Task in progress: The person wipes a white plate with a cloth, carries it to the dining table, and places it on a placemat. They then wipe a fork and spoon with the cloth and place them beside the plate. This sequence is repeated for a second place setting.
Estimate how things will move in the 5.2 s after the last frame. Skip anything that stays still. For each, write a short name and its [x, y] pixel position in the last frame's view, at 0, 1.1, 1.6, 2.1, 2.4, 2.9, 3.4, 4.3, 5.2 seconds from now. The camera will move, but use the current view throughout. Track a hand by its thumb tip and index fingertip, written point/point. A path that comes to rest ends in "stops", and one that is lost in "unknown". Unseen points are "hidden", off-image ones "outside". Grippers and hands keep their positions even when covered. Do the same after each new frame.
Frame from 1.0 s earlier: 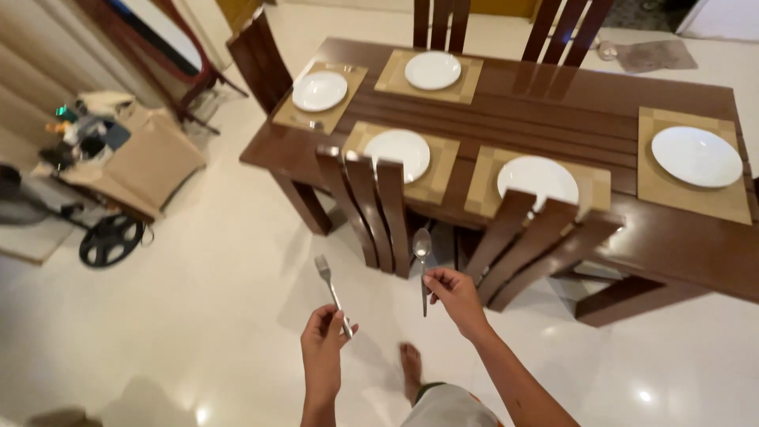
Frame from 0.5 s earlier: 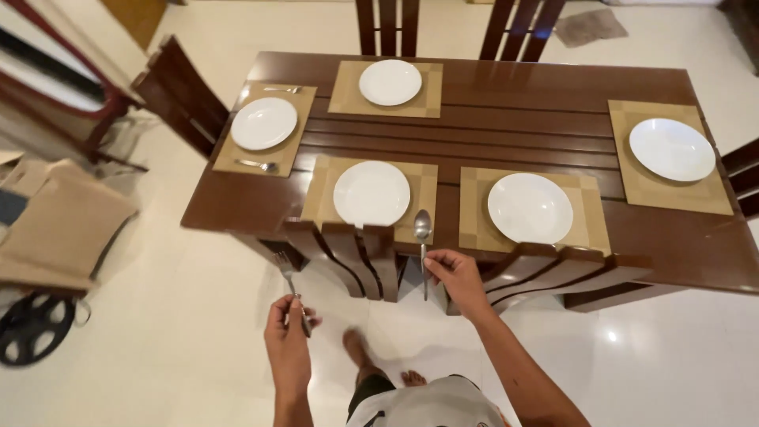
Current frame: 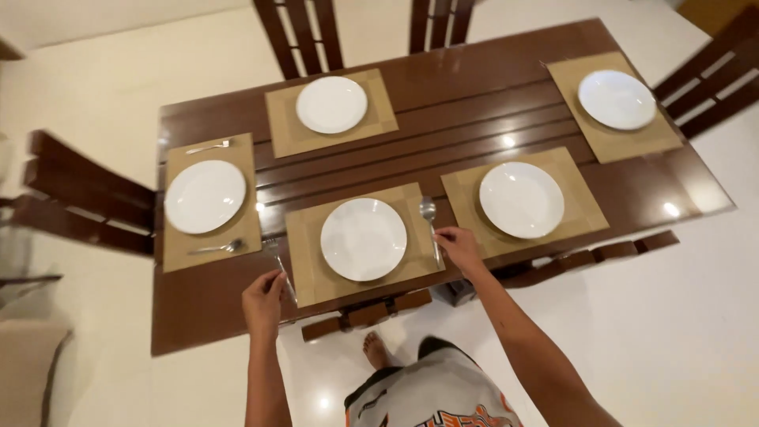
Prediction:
metal fork: [282, 269] [300, 239] [295, 239] [301, 241] [306, 243] [315, 247] hidden hidden hidden
metal spoon: [433, 229] [421, 218] [419, 217] [417, 215] [417, 215] [417, 215] [417, 215] hidden hidden
left hand: [283, 276]/[279, 273] [303, 254]/[300, 246] [299, 256]/[296, 247] [324, 234]/[303, 213] [331, 229]/[313, 206] [424, 221]/[421, 188] [630, 287]/[639, 252] outside outside
right hand: [435, 236]/[435, 232] [420, 227]/[419, 219] [419, 225]/[419, 218] [389, 218]/[397, 196] [391, 221]/[402, 197] [479, 240]/[501, 218] [663, 321]/[689, 313] outside outside

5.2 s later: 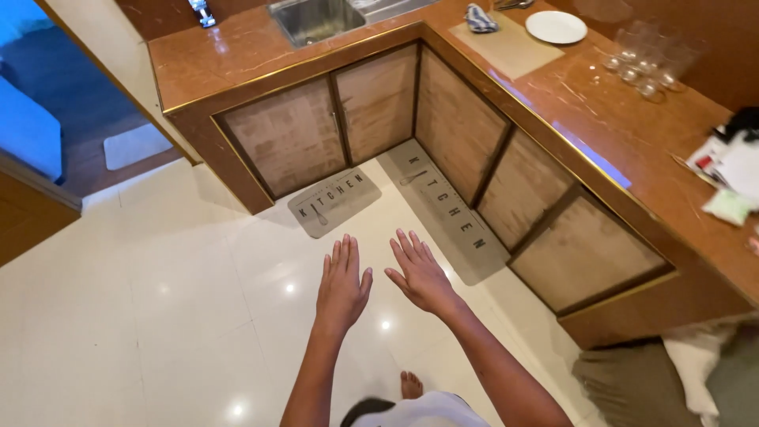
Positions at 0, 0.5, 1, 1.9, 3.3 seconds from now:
left hand: [370, 270]/[355, 242] [361, 158]/[352, 137] [399, 83]/[401, 62] [483, 21]/[491, 7] [504, 1]/[506, 1]
right hand: [385, 271]/[391, 243] [376, 155]/[385, 141] [413, 89]/[427, 80] [495, 29]/[508, 28] [528, 3]/[527, 8]

